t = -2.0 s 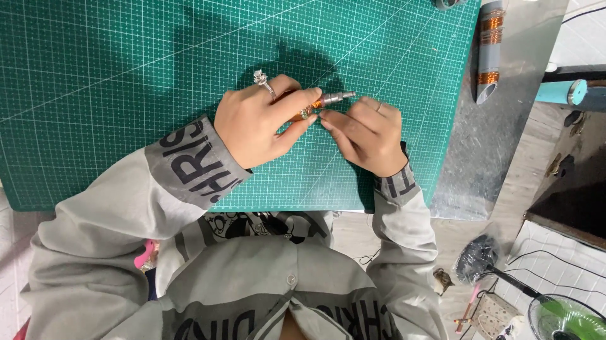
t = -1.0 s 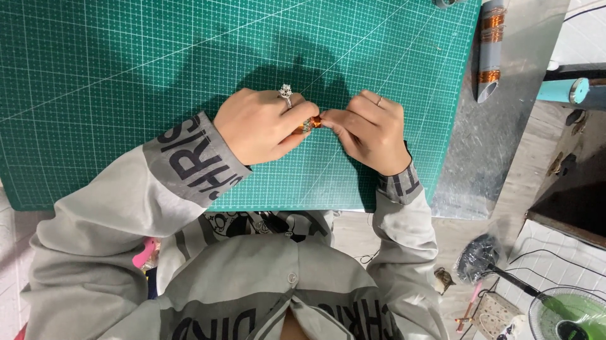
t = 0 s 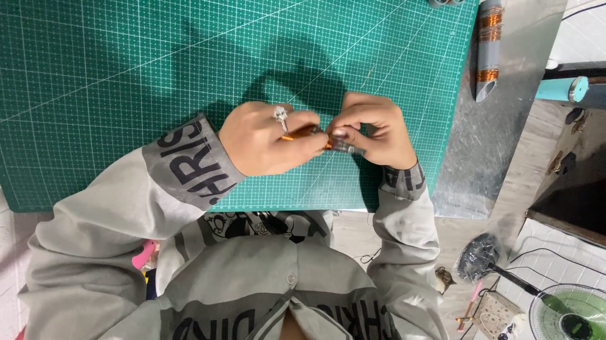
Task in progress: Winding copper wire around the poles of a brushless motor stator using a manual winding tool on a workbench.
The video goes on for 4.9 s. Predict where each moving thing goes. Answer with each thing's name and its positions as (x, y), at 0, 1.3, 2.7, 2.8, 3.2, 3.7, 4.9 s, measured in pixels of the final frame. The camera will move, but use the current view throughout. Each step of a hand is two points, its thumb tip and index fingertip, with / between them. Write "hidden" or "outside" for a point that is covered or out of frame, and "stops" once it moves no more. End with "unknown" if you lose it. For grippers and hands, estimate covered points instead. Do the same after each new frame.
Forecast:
copper-wound rotor with metal shaft: (305, 136) (296, 112) (298, 135) (298, 135) (301, 138) (304, 143) (299, 140)
thin copper wire strand: hidden (319, 112) hidden hidden (324, 130) stops
left hand: (317, 140)/(326, 142) (310, 117)/(318, 87) (306, 141)/(320, 117) (306, 142)/(318, 118) (306, 142)/(317, 123) (307, 144)/(319, 127) (317, 147)/(311, 134)
right hand: (331, 131)/(329, 134) (323, 118)/(318, 116) (316, 126)/(323, 123) (317, 124)/(326, 123) (322, 127)/(328, 125) (324, 125)/(330, 125) (323, 122)/(329, 124)

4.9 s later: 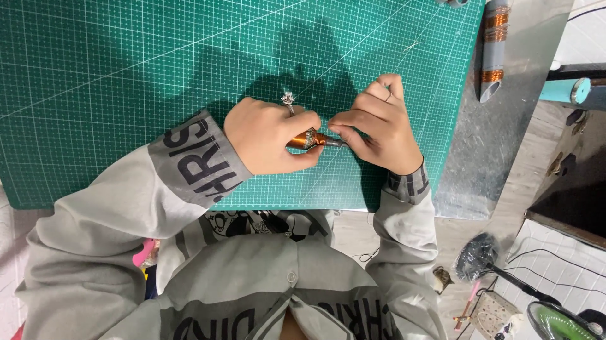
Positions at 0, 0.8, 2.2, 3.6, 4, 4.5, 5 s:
copper-wound rotor with metal shaft: (302, 140) (307, 146) (305, 143) (313, 130) (303, 117) (298, 108) (296, 111)
left hand: (320, 147)/(314, 133) (316, 149)/(318, 135) (317, 147)/(312, 134) (329, 142)/(334, 117) (324, 129)/(328, 100) (316, 114)/(313, 88) (313, 118)/(311, 94)
right hand: (327, 122)/(332, 124) (326, 124)/(329, 128) (324, 123)/(328, 125) (333, 111)/(334, 115) (325, 110)/(326, 110) (322, 112)/(320, 110) (323, 112)/(320, 115)

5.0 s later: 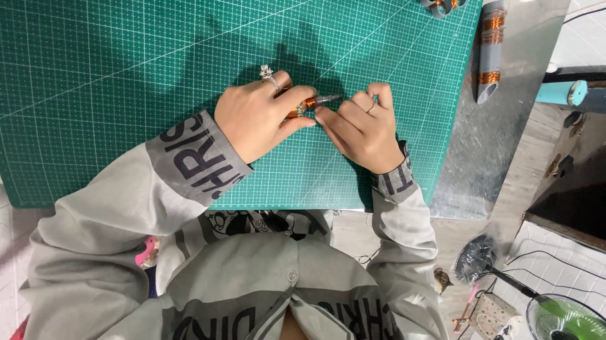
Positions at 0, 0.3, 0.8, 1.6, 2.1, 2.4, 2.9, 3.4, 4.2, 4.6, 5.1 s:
copper-wound rotor with metal shaft: (296, 110) (296, 122) (298, 130) (303, 137) (307, 141) (304, 135) (297, 112) (297, 109) (295, 127) (297, 132) (299, 137)
flower-shaped gray tube stator with copper windings: (442, 5) (442, 5) (442, 5) (442, 5) (442, 5) (442, 5) (439, 6) (430, 8) (424, 11) (428, 7) (428, 7)
thin copper wire strand: hidden hidden hidden (321, 127) (326, 120) (327, 119) (321, 110) (317, 107) hidden hidden (320, 125)
left hand: (314, 117)/(311, 93) (315, 135)/(310, 110) (315, 148)/(314, 118) (316, 147)/(317, 122) (319, 150)/(323, 124) (324, 146)/(321, 121) (324, 126)/(315, 91) (313, 117)/(305, 98) (308, 138)/(315, 113) (314, 143)/(312, 123) (316, 143)/(310, 129)
right hand: (323, 111)/(320, 114) (316, 117)/(322, 118) (317, 120)/(320, 119) (322, 125)/(322, 127) (325, 119)/(326, 121) (330, 117)/(332, 119) (324, 108)/(321, 106) (318, 109)/(319, 109) (315, 117)/(318, 121) (318, 122)/(321, 122) (319, 123)/(322, 123)

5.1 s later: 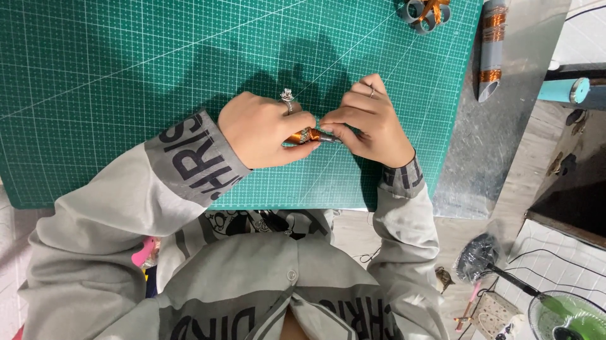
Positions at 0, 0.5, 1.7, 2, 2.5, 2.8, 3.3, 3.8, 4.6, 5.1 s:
copper-wound rotor with metal shaft: (298, 137) (301, 137) (300, 120) (297, 116) (297, 116) (292, 112) (284, 124) (285, 131) (281, 118) (281, 113)
left hand: (316, 143)/(309, 129) (314, 140)/(311, 127) (318, 127)/(312, 113) (317, 121)/(313, 113) (316, 122)/(312, 110) (319, 115)/(315, 106) (310, 93)/(312, 117) (309, 109)/(315, 121) (303, 90)/(312, 99) (303, 80)/(308, 93)
right hand: (318, 123)/(321, 123) (320, 121)/(323, 121) outside (352, 9)/outside (350, 131)/(337, 104) (416, 107)/(381, 76) (412, 98)/(384, 75) (318, 127)/(335, 127) (289, 157)/(284, 128) (292, 159)/(286, 129)

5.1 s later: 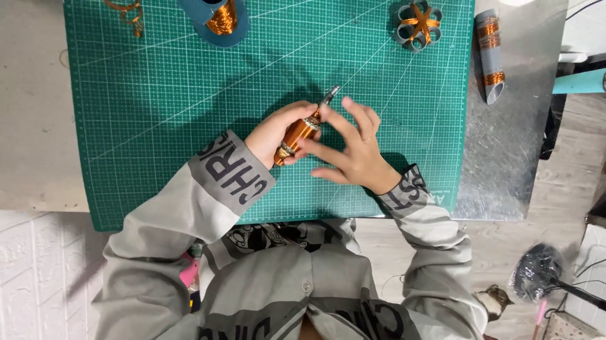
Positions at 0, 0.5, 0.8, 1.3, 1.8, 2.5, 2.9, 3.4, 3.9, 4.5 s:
copper-wound rotor with metal shaft: (298, 135) (300, 136) (301, 141) (304, 142) (303, 141) (302, 130) (313, 147) (310, 144) (304, 136) (307, 125)
left hand: (313, 106)/(319, 115) (318, 109)/(322, 123) (319, 113)/(321, 127) (323, 116)/(323, 129) (321, 116)/(328, 124) (327, 131)/(329, 128) (324, 151)/(331, 140) (328, 157)/(329, 144) (327, 142)/(331, 132) (323, 127)/(324, 111)

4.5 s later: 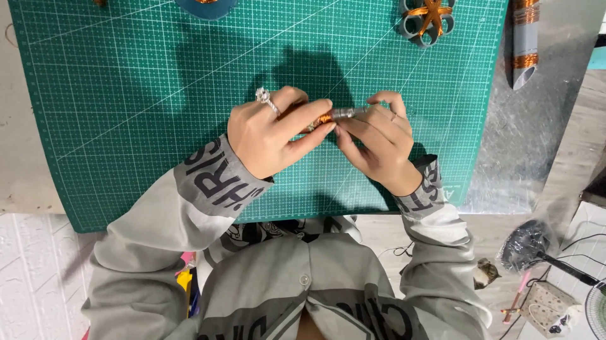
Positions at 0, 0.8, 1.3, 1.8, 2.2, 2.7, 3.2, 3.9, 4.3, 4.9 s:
copper-wound rotor with metal shaft: (311, 124) (313, 134) (316, 139) (311, 138) (311, 133) (302, 119) (288, 101) (299, 115) (300, 120) (304, 128)
flower-shaped gray tube stator with copper windings: (427, 17) (427, 17) (427, 17) (427, 17) (427, 17) (405, 43) (399, 53) (390, 66) (384, 69) (379, 77)
thin copper wire strand: hidden hidden (336, 130) (340, 130) (343, 125) (330, 113) (334, 97) (330, 118) (326, 126) (325, 139)
left hand: (330, 125)/(331, 108) (328, 134)/(327, 119) (326, 134)/(327, 123) (332, 143)/(335, 136) (337, 144)/(338, 133) (331, 125)/(328, 96) (317, 101)/(310, 73) (324, 115)/(318, 94) (325, 121)/(321, 100) (327, 131)/(331, 115)
right hand: (341, 122)/(338, 124) (333, 123)/(339, 125) (334, 126)/(341, 127) (341, 127)/(346, 129) (344, 124)/(348, 125) (335, 120)/(333, 118) (349, 114)/(344, 109) (341, 132)/(339, 129) (333, 142)/(332, 139) (331, 145)/(327, 148)

